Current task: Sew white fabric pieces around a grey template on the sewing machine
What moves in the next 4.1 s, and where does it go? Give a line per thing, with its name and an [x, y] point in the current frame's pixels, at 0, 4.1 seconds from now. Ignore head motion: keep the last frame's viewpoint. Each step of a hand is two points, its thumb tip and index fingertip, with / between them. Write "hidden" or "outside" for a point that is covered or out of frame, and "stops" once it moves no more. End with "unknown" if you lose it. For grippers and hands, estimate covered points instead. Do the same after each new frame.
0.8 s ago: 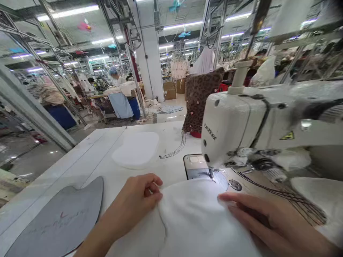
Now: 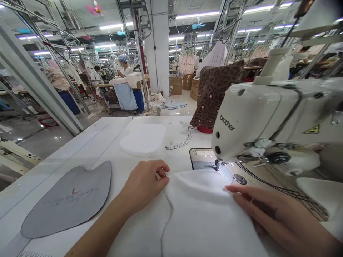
white fabric piece: [206, 218] [204, 237]
left hand: [166, 178]/[168, 177] [134, 238]/[135, 213]
right hand: [236, 200]/[225, 192] outside/[235, 246]

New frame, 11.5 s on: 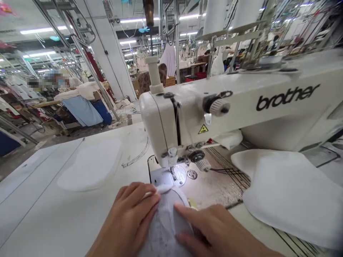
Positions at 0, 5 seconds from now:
white fabric piece: [166, 228] outside
grey template: [163, 230] outside
right hand: [184, 239]/[175, 214] [196, 247]/[185, 227]

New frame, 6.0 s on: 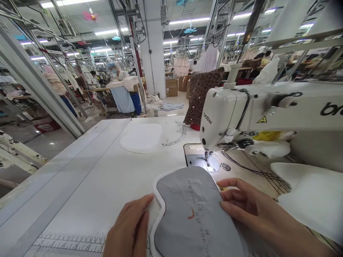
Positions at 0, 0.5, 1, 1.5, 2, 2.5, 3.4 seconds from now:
white fabric piece: [193, 220] [192, 221] [194, 217] [207, 217] [193, 191] [200, 195] [210, 212]
grey template: [195, 216] [194, 217] [194, 215] [201, 214] [193, 191] [193, 195] [204, 211]
left hand: [147, 211]/[152, 198] [146, 213]/[153, 198] [146, 206]/[151, 194] [189, 187]/[204, 182] [195, 196]/[201, 180] [197, 199]/[208, 181] [210, 198]/[212, 181]
right hand: [219, 194]/[215, 189] [217, 199]/[212, 191] [218, 199]/[210, 191] [222, 200]/[212, 192] [225, 224]/[215, 204] [265, 232]/[258, 237] outside

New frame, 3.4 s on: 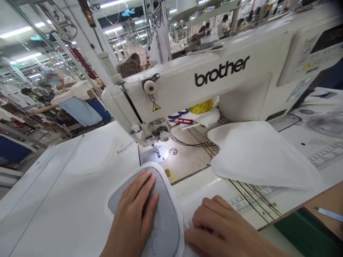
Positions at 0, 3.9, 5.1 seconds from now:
white fabric piece: [148, 213] [143, 212] [145, 220]
left hand: [155, 195]/[157, 176] [150, 226]/[160, 226] [149, 224]/[160, 226]
right hand: [195, 229]/[198, 245] [145, 173]/[159, 176] [153, 169]/[157, 169]

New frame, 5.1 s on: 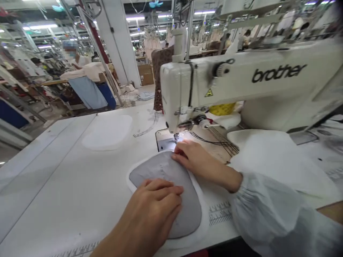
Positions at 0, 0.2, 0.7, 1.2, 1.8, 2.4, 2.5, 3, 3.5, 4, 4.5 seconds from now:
white fabric piece: [167, 198] [169, 193] [169, 179] [167, 166] [165, 154] [163, 155] [163, 156] [163, 154] [160, 151] [159, 149] [155, 150]
grey template: [167, 194] [168, 191] [168, 177] [164, 164] [161, 153] [161, 152] [161, 152] [161, 150] [158, 147] [155, 143] [151, 143]
right hand: [173, 155]/[176, 156] [172, 154]/[175, 154] [202, 188]/[195, 191] unknown

